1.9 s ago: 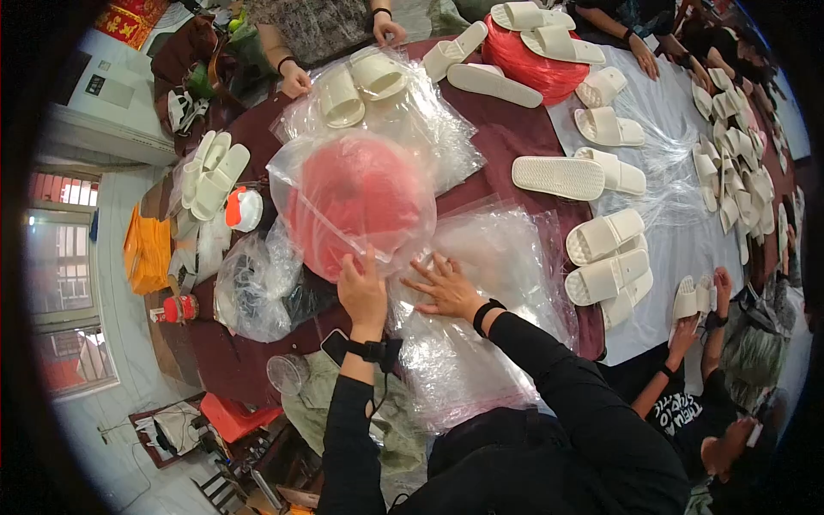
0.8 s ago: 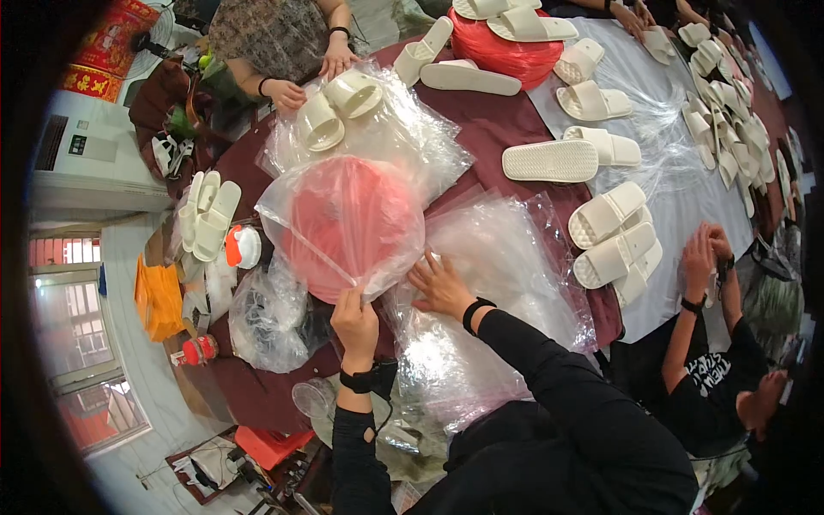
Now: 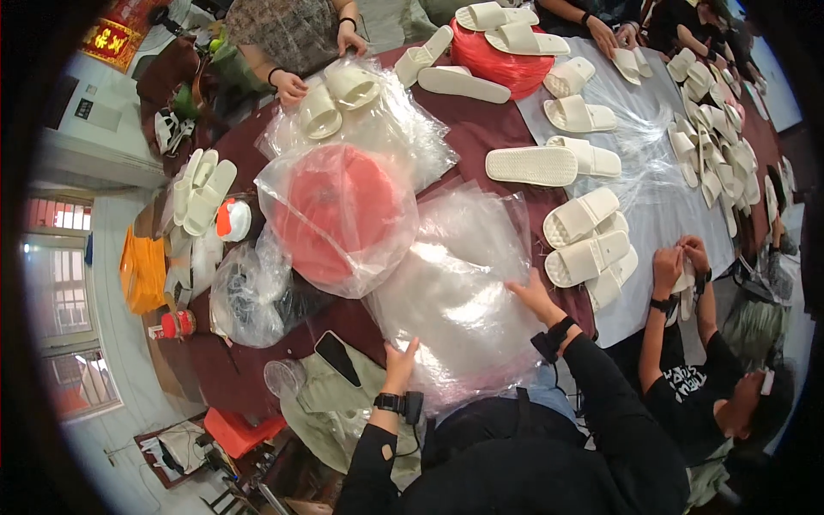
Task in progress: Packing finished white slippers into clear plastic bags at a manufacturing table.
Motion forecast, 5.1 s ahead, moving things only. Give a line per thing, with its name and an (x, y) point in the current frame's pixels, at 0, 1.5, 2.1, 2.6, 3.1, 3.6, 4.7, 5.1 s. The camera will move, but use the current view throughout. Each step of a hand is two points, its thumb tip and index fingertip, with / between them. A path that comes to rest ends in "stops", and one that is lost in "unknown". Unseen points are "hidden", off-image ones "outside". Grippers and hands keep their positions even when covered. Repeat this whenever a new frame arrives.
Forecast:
wooden stool: hidden hidden (495, 440) (493, 441) (510, 426) (526, 426) (532, 406) (537, 401)
left hand: (417, 340)/(396, 334) (454, 384)/(459, 356) (431, 374)/(439, 348) (424, 378)/(429, 353) unknown
right hand: (508, 285)/(529, 262) (581, 334)/(580, 326) (505, 449)/(509, 445) (481, 453)/(488, 444) (506, 429)/(510, 421) (536, 425)/(544, 420) (504, 408)/(508, 406) (460, 435)/(465, 431)

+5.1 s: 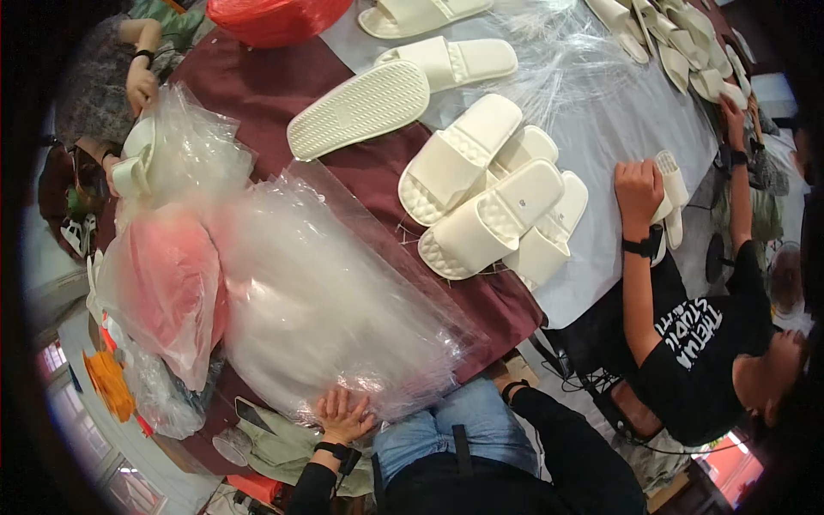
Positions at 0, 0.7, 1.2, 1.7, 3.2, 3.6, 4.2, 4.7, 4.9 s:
pair of white slippers: (669, 193) (669, 193) (669, 193) (669, 193) (457, 138) (407, 129) (479, 294) (451, 341) (446, 329)
clear plastic bag: hidden hidden hidden hidden hidden hidden hidden (331, 378) (332, 397)
left hand: (371, 413)/(366, 396) (398, 456)/(394, 444) (367, 433)/(365, 419) (360, 425)/(357, 412) (358, 399)/(340, 387) (361, 384)/(344, 370) (333, 398)/(322, 384) (355, 393)/(346, 373) (374, 409)/(363, 390)
right hand: (442, 431)/(447, 423) (648, 210)/(627, 192) (650, 185)/(657, 162) (520, 276)/(514, 262) (445, 217)/(432, 164) (406, 182)/(410, 157) (489, 416)/(501, 417) (479, 416)/(465, 420) (480, 406)/(458, 397)

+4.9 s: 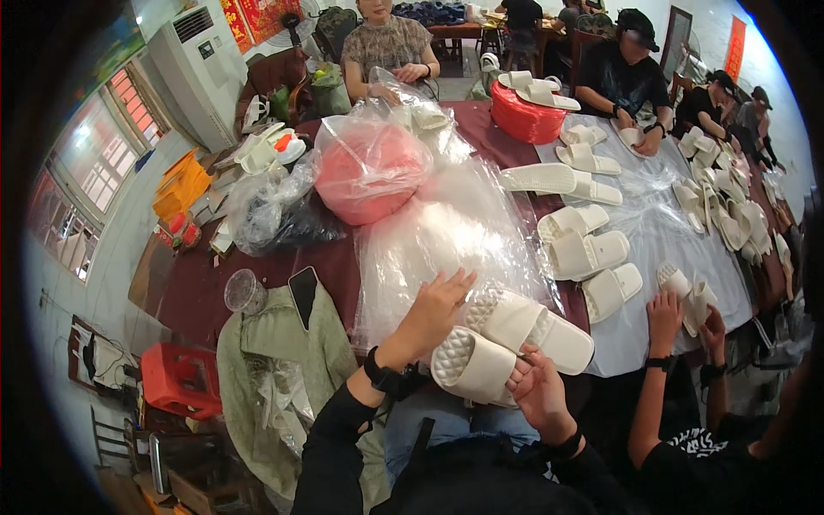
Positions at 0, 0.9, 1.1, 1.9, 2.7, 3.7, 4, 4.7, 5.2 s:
pair of white slippers: (509, 348) (504, 315) (505, 308) (469, 315) (449, 302) (281, 395) (239, 392) (278, 397) (283, 410)
clear plastic bag: (451, 264) (504, 314) (512, 331) (473, 340) (487, 352) (317, 401) (269, 395) (278, 384) (290, 406)
left hand: (464, 300)/(471, 278) (520, 393)/(533, 359) (517, 450)/(541, 410) (479, 399)/(489, 387) (419, 355)/(437, 327) (432, 430)/(431, 405) (304, 399)/(304, 395) (266, 376)/(298, 378) (373, 401)/(357, 419)
right hand: (536, 355)/(519, 345) (531, 343)/(510, 321) (533, 335)/(515, 311) (483, 354)/(479, 319) (571, 404)/(575, 363) (433, 409)/(417, 399) (434, 414)/(408, 398) (458, 417)/(439, 405) (462, 404)/(447, 388)

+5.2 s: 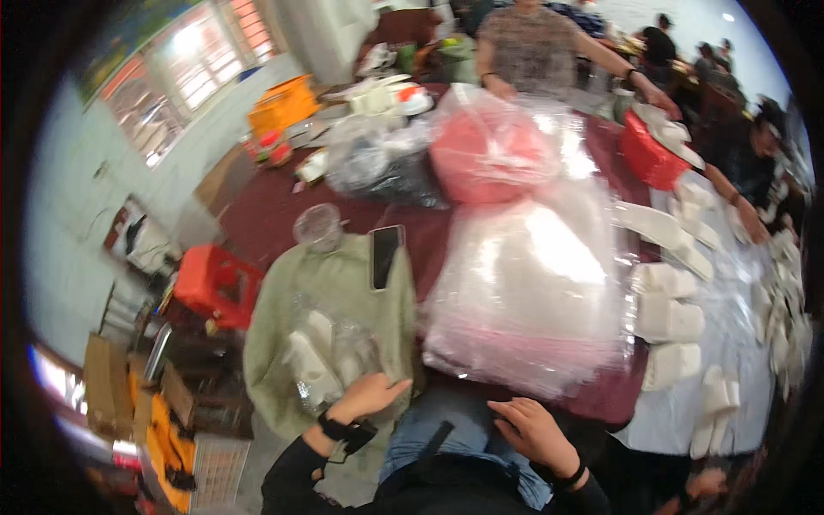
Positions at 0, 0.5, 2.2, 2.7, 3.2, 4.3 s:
pair of white slippers: (667, 301) (667, 301) (699, 273) (648, 256) (579, 340) (570, 331)
left hand: (411, 384)/(384, 394) (429, 354)/(421, 331) (504, 342)/(511, 321) (503, 340)/(512, 319) (498, 343)/(503, 323) (493, 355)/(501, 326)
right hand: (500, 424)/(494, 403) (559, 390)/(566, 366) (706, 309)/(706, 303) (627, 296)/(630, 289) (560, 366)/(560, 381) (552, 333)/(581, 313)

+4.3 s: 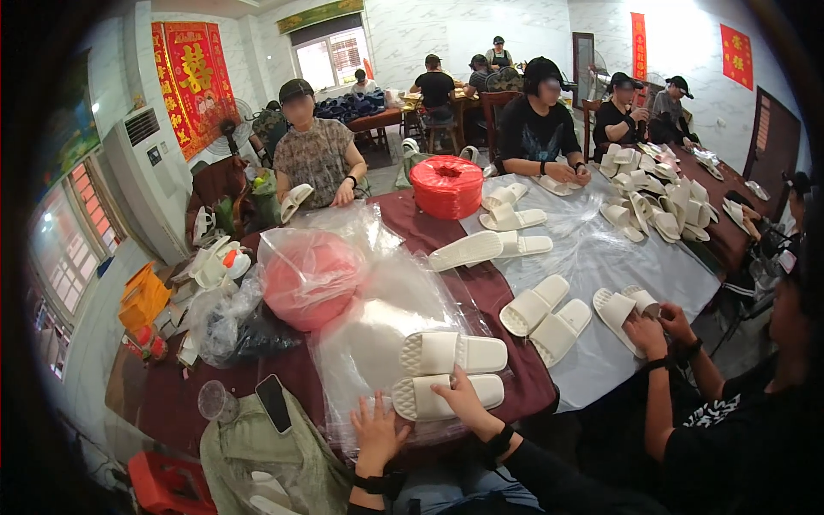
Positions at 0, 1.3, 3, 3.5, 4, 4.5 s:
pair of white slippers: (451, 373) (479, 440) (421, 378) (407, 398) (403, 403) (410, 424)
clear plastic bag: (393, 354) (407, 358) (436, 397) (435, 419) (432, 415) (435, 437)
left hand: (406, 428)/(395, 405) (408, 407)/(410, 401) (424, 435)/(407, 416) (449, 455)/(451, 441) (431, 433)/(441, 428) (479, 445)/(484, 433)
right hand: (434, 385)/(449, 355) (487, 435)/(478, 432) (457, 400)/(444, 388) (453, 396)/(428, 385) (578, 428)/(559, 431) (493, 438)/(495, 403)

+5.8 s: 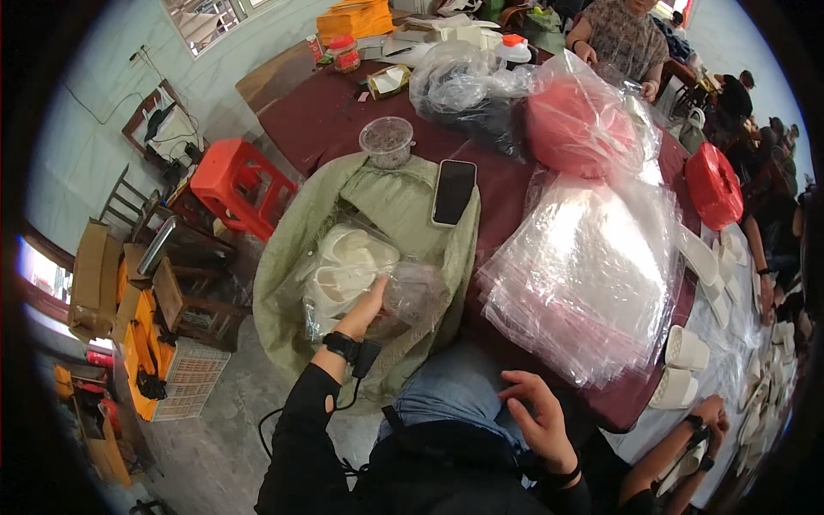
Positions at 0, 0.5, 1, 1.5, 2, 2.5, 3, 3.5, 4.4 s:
pair of white slippers: (350, 268) (364, 302) (364, 302) (364, 302) (364, 302) (364, 302) (364, 302) (349, 297) (347, 294)
clear plastic bag: (373, 277) (380, 311) (380, 311) (380, 311) (380, 311) (380, 311) (380, 311) (377, 304) (371, 305)
left hand: (387, 279)/(393, 296) (417, 368)/(417, 353) (415, 417)/(416, 414) (335, 374)/(334, 371) (266, 320)/(259, 317) (229, 295)/(231, 304) (204, 325)/(212, 318) (393, 293)/(387, 264) (369, 329)/(370, 313)
right hand: (510, 403)/(509, 378) (438, 380)/(433, 354) (398, 401)/(400, 383) (428, 401)/(436, 395) (428, 395)/(431, 390) (428, 395)/(430, 390) (436, 388)/(435, 386) (439, 391)/(434, 389) (443, 390)/(441, 388)

